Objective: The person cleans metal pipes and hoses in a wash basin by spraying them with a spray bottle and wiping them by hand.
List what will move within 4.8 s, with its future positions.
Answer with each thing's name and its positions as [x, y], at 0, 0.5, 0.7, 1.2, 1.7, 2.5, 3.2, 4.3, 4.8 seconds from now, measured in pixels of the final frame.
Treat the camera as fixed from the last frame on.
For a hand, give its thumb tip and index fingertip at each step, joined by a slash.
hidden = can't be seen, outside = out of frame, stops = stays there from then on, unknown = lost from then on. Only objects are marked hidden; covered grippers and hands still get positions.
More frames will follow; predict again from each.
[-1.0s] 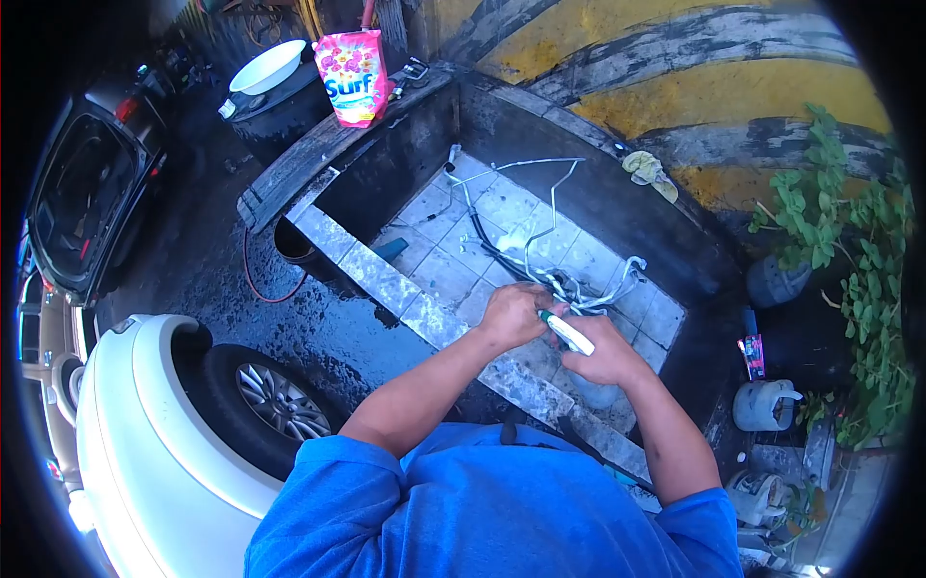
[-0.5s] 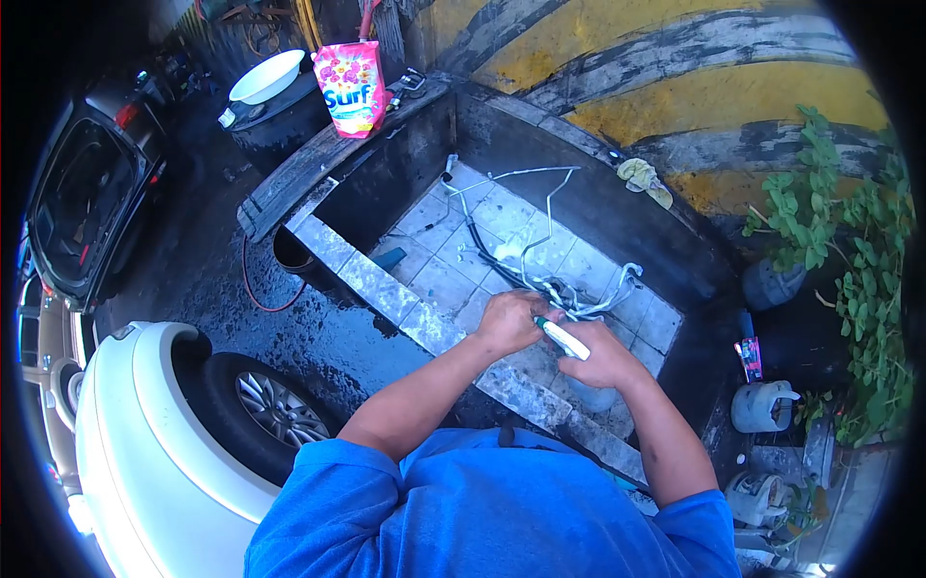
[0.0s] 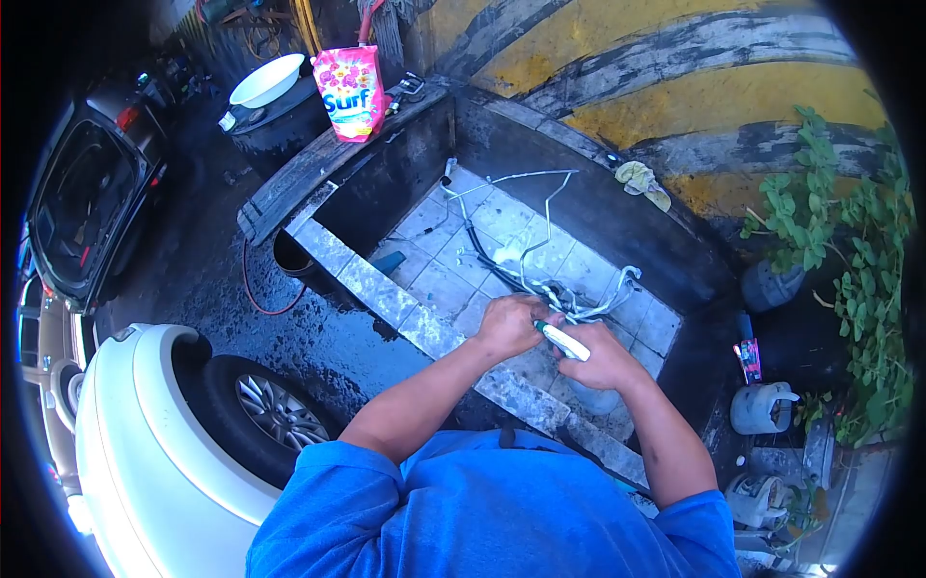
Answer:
white spray bottle with green nozzle: [577, 358] [576, 359] [571, 370] [552, 385] [551, 385] [561, 378] [656, 345] [617, 342] [600, 320]
thin bent metal pipe: hidden hidden hidden [574, 342] [592, 346] [582, 336] [606, 268] [583, 196] [576, 184]
left hand: [560, 320]/[542, 320] [560, 319]/[537, 323] [555, 324]/[534, 329] [545, 345]/[526, 352] [548, 341]/[528, 350] [554, 337]/[537, 344] [599, 218]/[582, 228] [548, 58]/[548, 76] [549, 50]/[548, 69]
right hand: [566, 365]/[561, 352] [565, 365]/[559, 352] [560, 374]/[556, 358] [556, 394]/[548, 375] [560, 392]/[556, 378] [564, 387]/[558, 372] [651, 346]/[647, 315] [605, 340]/[607, 312] [586, 316]/[602, 283]

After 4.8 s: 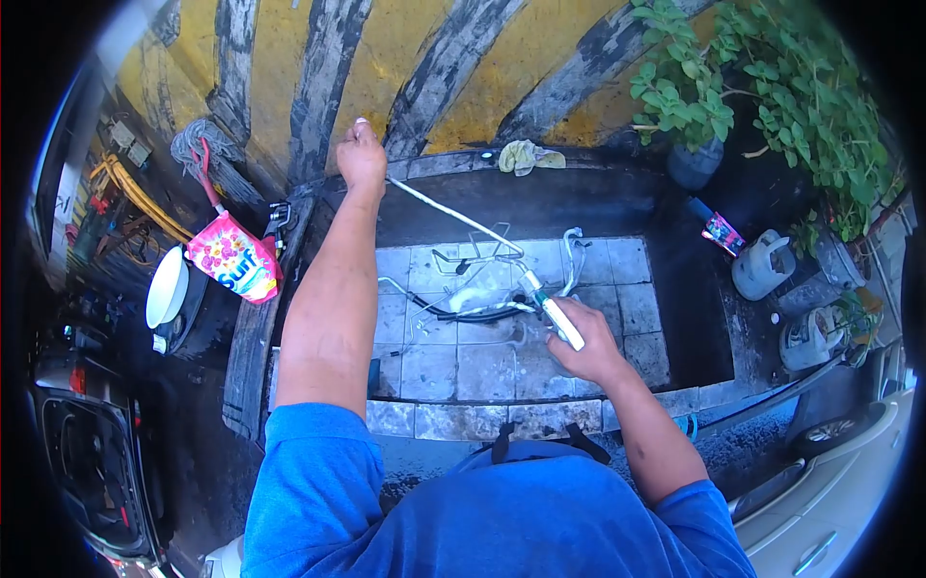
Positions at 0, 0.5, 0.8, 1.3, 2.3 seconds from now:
white spray bottle with green nozzle: [567, 332] [558, 333] [558, 327] [548, 325] [546, 328]
thin bent metal pipe: [467, 221] [458, 217] [457, 214] [451, 211] [446, 212]
right hand: [553, 338]/[547, 299] [547, 333]/[542, 298] [549, 324]/[543, 305] [541, 319]/[537, 300] [535, 325]/[534, 307]

